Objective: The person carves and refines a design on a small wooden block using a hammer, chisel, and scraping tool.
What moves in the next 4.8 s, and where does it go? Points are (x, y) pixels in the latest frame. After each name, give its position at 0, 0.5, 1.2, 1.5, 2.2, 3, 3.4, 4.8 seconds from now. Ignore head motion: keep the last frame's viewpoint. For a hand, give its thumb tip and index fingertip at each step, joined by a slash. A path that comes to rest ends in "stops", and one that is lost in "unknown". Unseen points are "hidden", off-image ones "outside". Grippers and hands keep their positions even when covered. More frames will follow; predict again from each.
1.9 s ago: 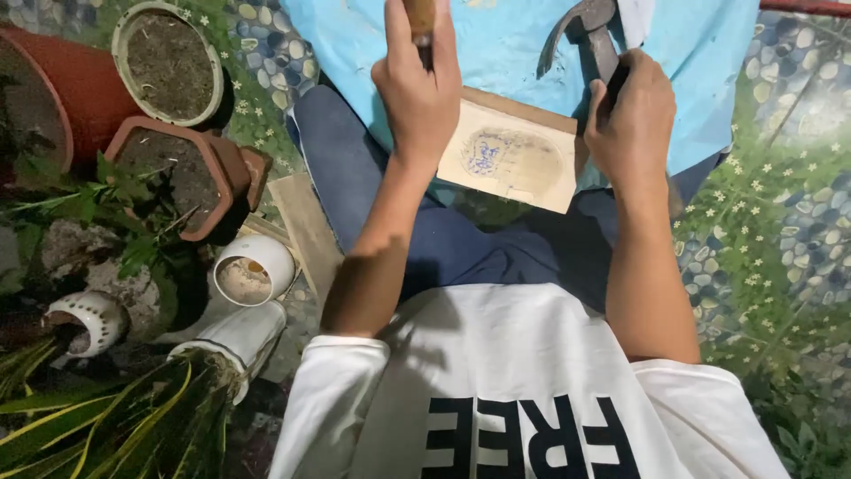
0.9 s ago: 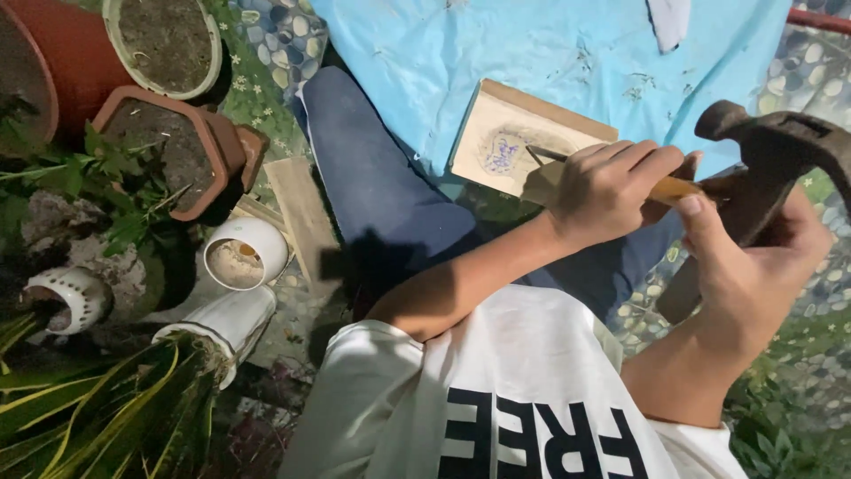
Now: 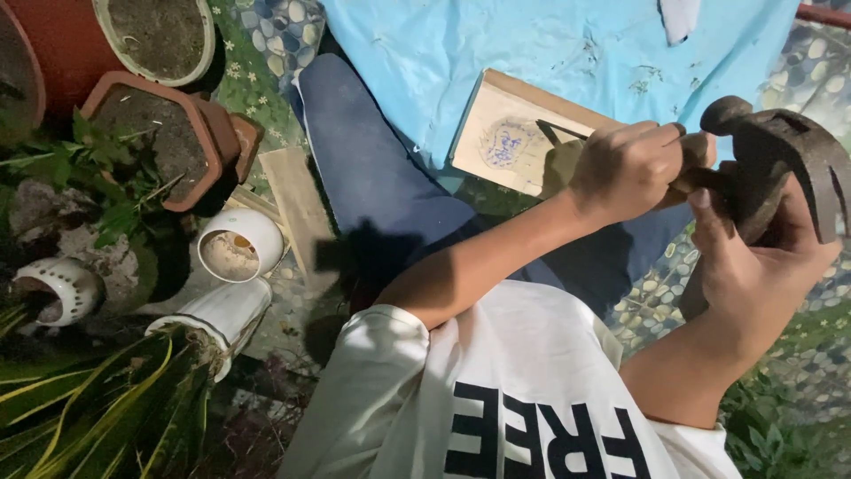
chisel with orange wooden handle: (636, 160) (642, 149) (642, 135) (643, 133) (651, 128) (642, 143) (630, 143) (626, 118)
claw hammer: (751, 210) (775, 195) (783, 227) (780, 227) (779, 225) (706, 309) (699, 309) (685, 302)
left hand: (663, 140)/(648, 174) (711, 140)/(683, 159) (708, 118)/(715, 116) (716, 122)/(719, 105) (716, 107)/(722, 107) (728, 129)/(698, 143) (705, 124)/(684, 139) (677, 94)/(693, 76)
right hand: (703, 190)/(734, 161) (770, 189)/(753, 222) (797, 246)/(771, 214) (801, 238)/(766, 209) (818, 217)/(766, 247) (821, 222)/(785, 199) (806, 229)/(770, 209) (794, 213)/(756, 197)

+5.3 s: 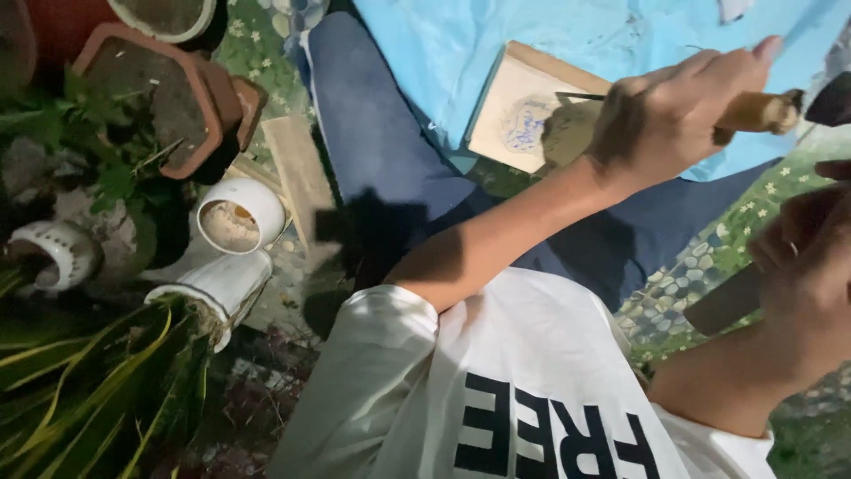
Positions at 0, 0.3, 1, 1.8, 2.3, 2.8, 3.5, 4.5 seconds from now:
chisel with orange wooden handle: (678, 104) (681, 103) (673, 110) (672, 116) (679, 108) (678, 106) (681, 105) (708, 119)
claw hammer: (731, 298) (737, 302) (723, 308) (718, 308) (725, 314) (724, 301) (744, 296) (740, 312)
left hand: (750, 83)/(769, 55) (756, 87)/(771, 50) (760, 86)/(750, 87) (763, 96)/(740, 118) (758, 102)/(765, 82) (751, 89)/(761, 80) (749, 100)/(765, 63) (786, 110)/(804, 75)
right hand: (815, 214)/(811, 183) (850, 201)/(819, 179) (850, 212)/(812, 204) (816, 217)/(795, 207) (824, 240)/(801, 279) (811, 234)/(825, 242) (833, 234)/(835, 247) (821, 238)/(837, 277)

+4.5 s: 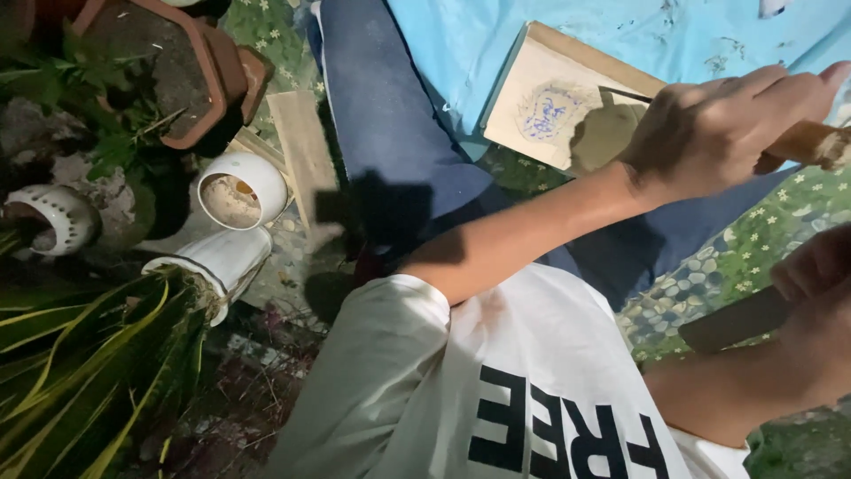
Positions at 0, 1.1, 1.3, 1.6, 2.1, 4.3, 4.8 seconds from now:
chisel with orange wooden handle: (727, 120) (714, 112) (716, 113) (715, 115) (718, 111) (696, 113) (704, 117)
left hand: (810, 114)/(835, 78) (781, 100)/(808, 74) (778, 96)/(810, 74) (788, 106)/(815, 74) (795, 101)/(826, 75) (774, 103)/(794, 73) (771, 105)/(806, 84)
right hand: (832, 248)/(845, 289) (830, 230)/(826, 252) outside/(844, 277) (837, 278)/(844, 284) (840, 280)/(850, 294) (831, 281)/(831, 298) (769, 229)/(816, 234)

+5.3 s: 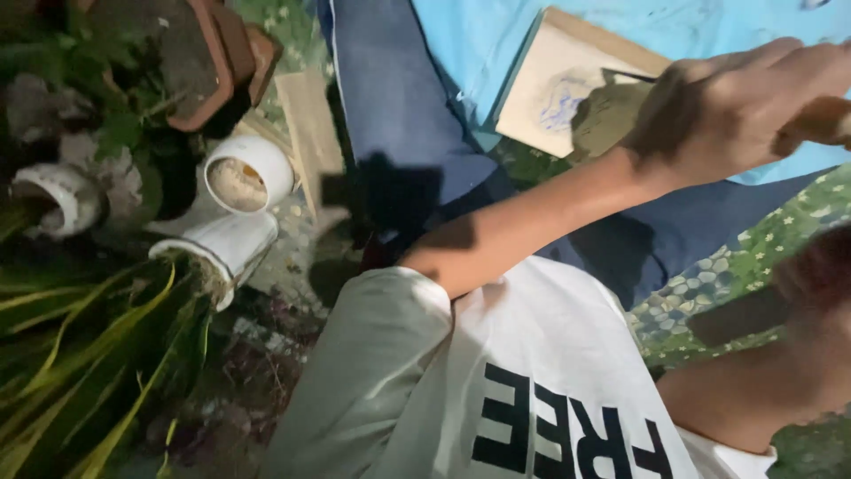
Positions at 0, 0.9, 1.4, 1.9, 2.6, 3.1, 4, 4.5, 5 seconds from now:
chisel with orange wooden handle: (735, 101) (735, 102) (732, 100) (738, 103) (728, 99) (732, 96) outside outside outside
claw hammer: (739, 327) (746, 325) (746, 327) (749, 323) (734, 316) (739, 313) (834, 48) (807, 28) (796, 35)
folded white piece of sandpaper: (804, 2) (804, 2) (804, 2) (804, 2) (804, 2) (804, 2) (804, 2) (804, 2) outside
left hand: (792, 90)/(821, 80) (820, 98)/outside (820, 109)/outside (818, 96)/outside (832, 102)/outside (813, 110)/(849, 58) outside outside (559, 49)/(541, 7)

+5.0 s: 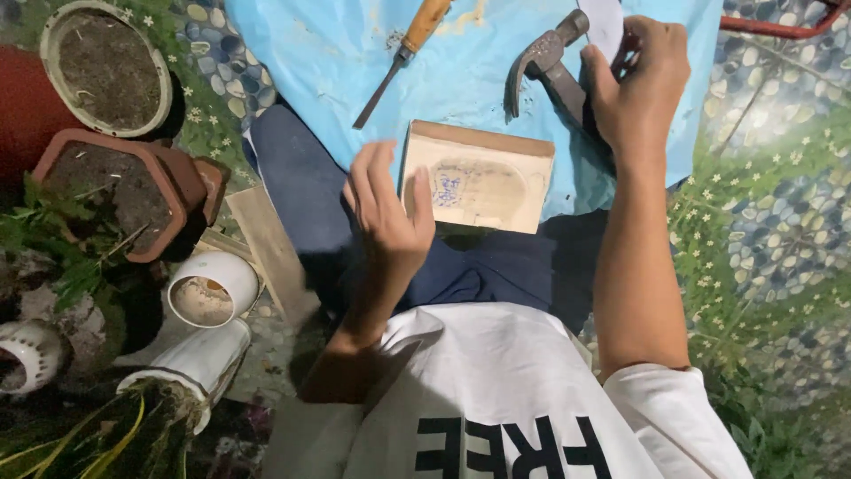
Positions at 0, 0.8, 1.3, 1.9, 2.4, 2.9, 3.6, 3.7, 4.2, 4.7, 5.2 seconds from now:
small wooden block with blue design: (476, 177) (467, 179) (467, 205) (467, 208) (464, 209) (461, 208) (462, 208) (461, 209) (457, 211) (467, 194) (467, 194)
folded white piece of sandpaper: (602, 27) (545, 165) (514, 193) (490, 178) (487, 173) (492, 181) (490, 166) (501, 188) (507, 196) (561, 168) (557, 138)
left hand: (418, 168)/(399, 145) (517, 229)/(499, 218) (505, 248)/(499, 250) (476, 228)/(480, 247) (463, 217)/(462, 240) (465, 224)/(462, 230) (466, 225)/(464, 233) (465, 225)/(463, 232) (463, 222)/(463, 227) (519, 277)/(499, 277) (451, 239)/(391, 179)
right hand: (598, 51)/(622, 36) (547, 179)/(558, 174) (522, 196)/(525, 195) (493, 185)/(512, 194) (491, 181)/(507, 190) (496, 186)/(510, 195) (493, 180)/(510, 187) (502, 192)/(516, 201) (510, 201)/(522, 208) (555, 181)/(560, 190) (557, 152)/(554, 158)

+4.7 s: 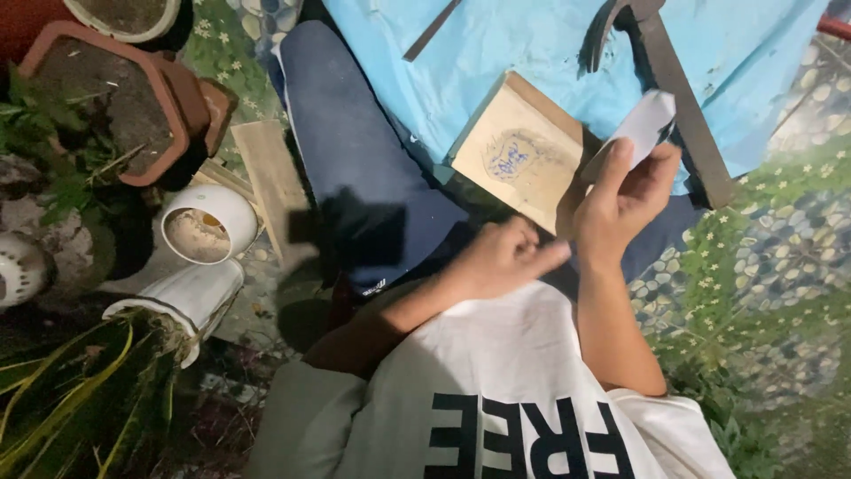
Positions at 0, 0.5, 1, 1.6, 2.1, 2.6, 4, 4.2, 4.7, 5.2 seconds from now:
small wooden block with blue design: (523, 152) (523, 152) (536, 133) (531, 131) (532, 131) (534, 129) (526, 134) (532, 133) (525, 135) (523, 132)
folded white piece of sandpaper: (640, 129) (645, 91) (655, 82) (541, 89) (507, 84) (563, 222) (677, 279) (727, 232) (516, 94) (515, 89)
left hand: (560, 248)/(533, 245) (490, 197)/(443, 115) (538, 193)/(455, 99) (553, 188)/(456, 92) (558, 184)/(456, 93) (559, 186)/(454, 93) (550, 192)/(448, 99) (552, 190)/(450, 99) stops
right hand: (623, 145)/(625, 157) (636, 111)/(629, 118) (647, 99)/(642, 103) (546, 98)/(584, 110) (520, 91)/(526, 85) (574, 233)/(573, 221) (688, 312)/(693, 292) (723, 247)/(724, 244) (534, 102)/(540, 91) (520, 100)/(524, 91)

